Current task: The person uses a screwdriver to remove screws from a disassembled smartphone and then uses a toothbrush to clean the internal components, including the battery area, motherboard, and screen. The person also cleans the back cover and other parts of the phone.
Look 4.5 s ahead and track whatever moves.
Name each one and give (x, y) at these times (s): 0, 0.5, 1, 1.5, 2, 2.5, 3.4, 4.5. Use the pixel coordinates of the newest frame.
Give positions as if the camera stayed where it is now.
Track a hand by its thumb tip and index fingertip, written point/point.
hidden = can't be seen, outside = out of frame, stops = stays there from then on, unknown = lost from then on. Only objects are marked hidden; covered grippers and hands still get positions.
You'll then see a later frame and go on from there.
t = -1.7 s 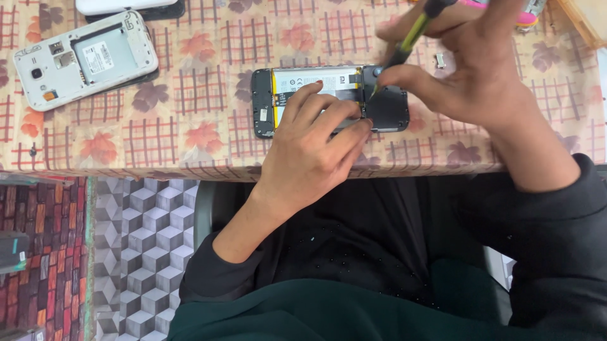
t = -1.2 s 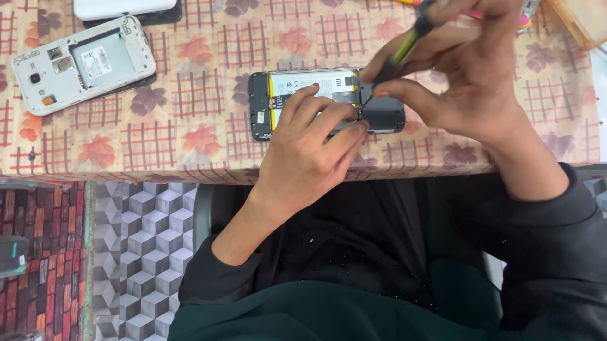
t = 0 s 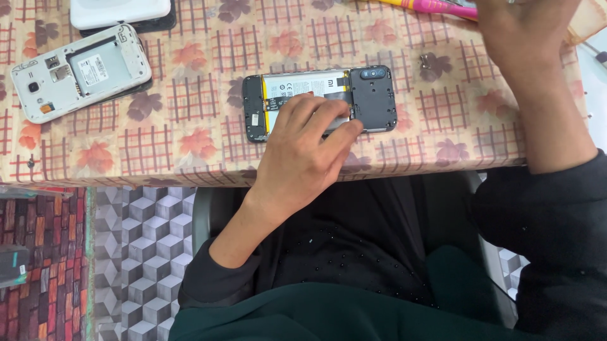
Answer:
green and black screwdriver: hidden (442, 7) (448, 6) (455, 21) (435, 32) (408, 57) (400, 59) (400, 60)
left hand: (345, 143)/(355, 124) (347, 140)/(354, 124) (348, 139)/(354, 123) (347, 140)/(355, 122) (352, 137)/(352, 125) (351, 135)/(351, 106) stops
right hand: outside/(509, 1) outside/(517, 1) outside (476, 6)/(471, 4) (454, 19)/outside (401, 73)/outside (389, 78)/outside (392, 76)/outside

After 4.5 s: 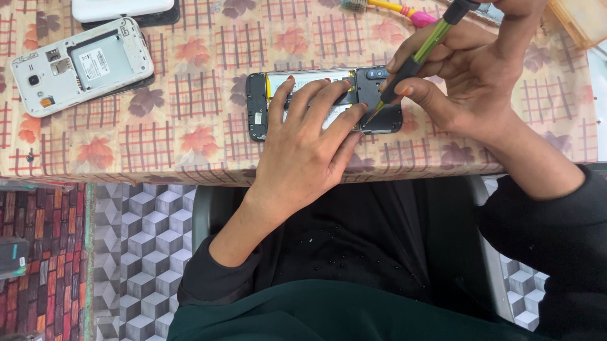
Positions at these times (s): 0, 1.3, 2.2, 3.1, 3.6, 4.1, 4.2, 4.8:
black smartphone with exposed battery: (324, 103) (324, 103) (324, 103) (318, 100) (319, 79) (318, 89) (321, 91) (326, 100)
green and black screwdriver: (414, 63) (373, 104) (424, 84) (377, 101) stops
yellow and pink toothbrush: (424, 20) (424, 20) (424, 20) (414, 13) (357, 164) (412, 156) (373, 197) (464, 152)
left hand: (357, 138)/(358, 109) (356, 136)/(356, 109) (341, 134)/(319, 74) (306, 138)/(243, 18) (319, 149)/(269, 22) (314, 152)/(278, 32) (313, 158)/(283, 38) (315, 176)/(291, 46)
right hand: (401, 79)/outside (384, 114)/(429, 56) (452, 70)/(445, 43) (483, 56)/(486, 44) (439, 185)/(438, 176) (442, 212)/(442, 195) (449, 213)/(448, 197) (489, 202)/(502, 180)

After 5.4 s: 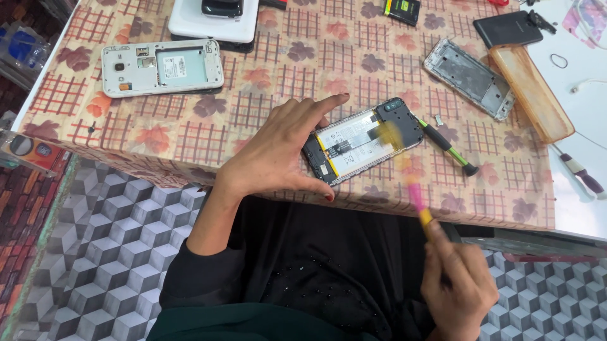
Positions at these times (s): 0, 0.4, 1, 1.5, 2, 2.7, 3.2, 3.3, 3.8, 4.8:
yellow and pink toothbrush: (415, 194) (430, 179) (372, 195) (380, 188) (429, 166) (457, 184) (461, 185) (448, 170) (456, 188) (463, 195)
left hand: (332, 206)/(342, 95) (334, 205)/(338, 88) (336, 203)/(332, 82) (336, 206)/(328, 78) (334, 206)/(334, 86) (331, 204)/(338, 94) stops
right hand: (425, 244)/(430, 230) (430, 232)/(436, 217) (414, 233)/(415, 216) (400, 236)/(399, 218) (434, 216)/(440, 196) (478, 229)/(483, 209) (480, 230)/(486, 207) (469, 221)/(474, 196) (474, 232)/(478, 208) (485, 245)/(484, 217)

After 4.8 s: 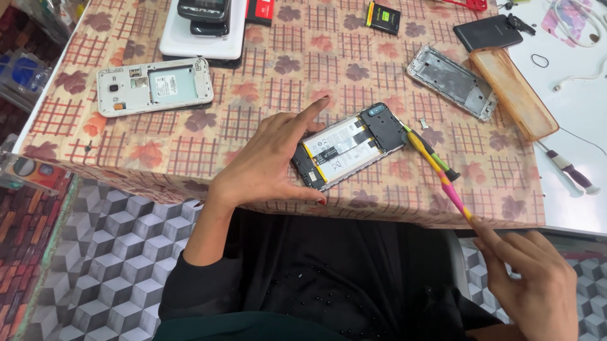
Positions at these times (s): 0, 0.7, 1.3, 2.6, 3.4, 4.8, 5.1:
yellow and pink toothbrush: (451, 193) (418, 155) (359, 192) (368, 246) (407, 226) (412, 172) (423, 171)
left hand: (324, 205)/(322, 99) (323, 201)/(324, 101) (326, 207)/(286, 76) (298, 119)/(290, 67) (320, 158)/(327, 123) (324, 203)/(327, 109) (324, 203)/(327, 108)
right hand: (476, 241)/(473, 214) (440, 202)/(436, 179) (394, 233)/(392, 211) (398, 288)/(389, 262) (422, 277)/(425, 258) (424, 223)/(422, 209) (426, 225)/(428, 206)

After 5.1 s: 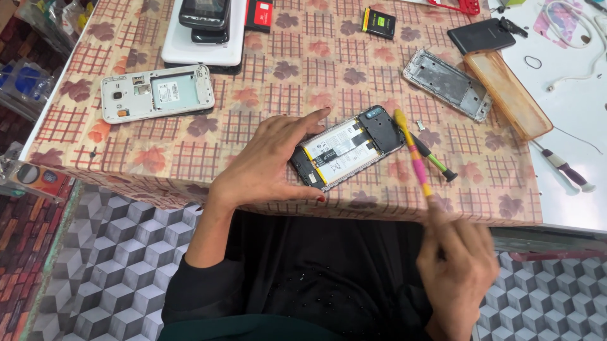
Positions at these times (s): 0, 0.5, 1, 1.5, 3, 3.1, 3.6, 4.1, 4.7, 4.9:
black smartphone with exposed battery: (346, 149) (348, 148) (347, 149) (347, 149) (350, 143) (352, 140) (355, 123) (359, 119) stops
yellow and pink toothbrush: (419, 170) (381, 179) (397, 172) (347, 195) (450, 168) (383, 205) (383, 208) (401, 190) (368, 204) (357, 203)
left hand: (322, 204)/(324, 111) (322, 202)/(325, 109) (324, 204)/(311, 95) (326, 202)/(306, 89) (326, 195)/(324, 109) (325, 184)/(325, 110) (327, 163)/(334, 128) (309, 146)/(332, 121) (314, 148)/(327, 121) (313, 147)/(326, 119)
right hand: (423, 224)/(424, 205) (419, 217)/(420, 199) (404, 223)/(405, 213) (394, 230)/(387, 210) (454, 216)/(454, 220) (415, 235)/(414, 246) (399, 249)/(401, 235) (390, 237)/(398, 220) (380, 238)/(385, 220) (373, 236)/(381, 218)

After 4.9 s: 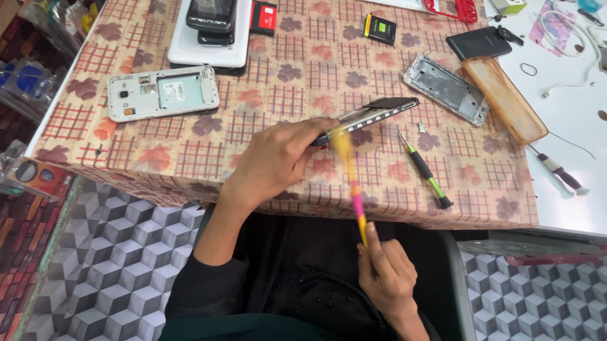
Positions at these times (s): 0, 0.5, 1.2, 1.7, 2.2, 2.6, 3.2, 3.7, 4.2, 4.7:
black smartphone with exposed battery: (360, 119) (350, 119) (336, 123) (348, 127) (359, 134) (361, 136) (362, 138) (365, 140) (360, 162) (356, 176)
yellow and pink toothbrush: (358, 204) (392, 184) (389, 202) (385, 212) (390, 190) (376, 195) (420, 185) (423, 198) (367, 208) (401, 203)
left hand: (315, 148)/(329, 121) (316, 144)/(323, 120) (324, 188)/(315, 99) (318, 175)/(329, 109) (314, 159)/(323, 118) (313, 158)/(324, 121) (325, 156)/(322, 130) (323, 156)/(320, 131) (317, 166)/(322, 140) (326, 187)/(331, 137)
right hand: (373, 236)/(381, 218) (386, 232)/(394, 211) (394, 250)/(394, 232) (409, 253)/(415, 233) (403, 236)/(406, 220) (390, 247)/(392, 231) (408, 240)/(416, 219) (420, 252)/(428, 234) (392, 256)/(394, 235) (404, 260)/(405, 236)

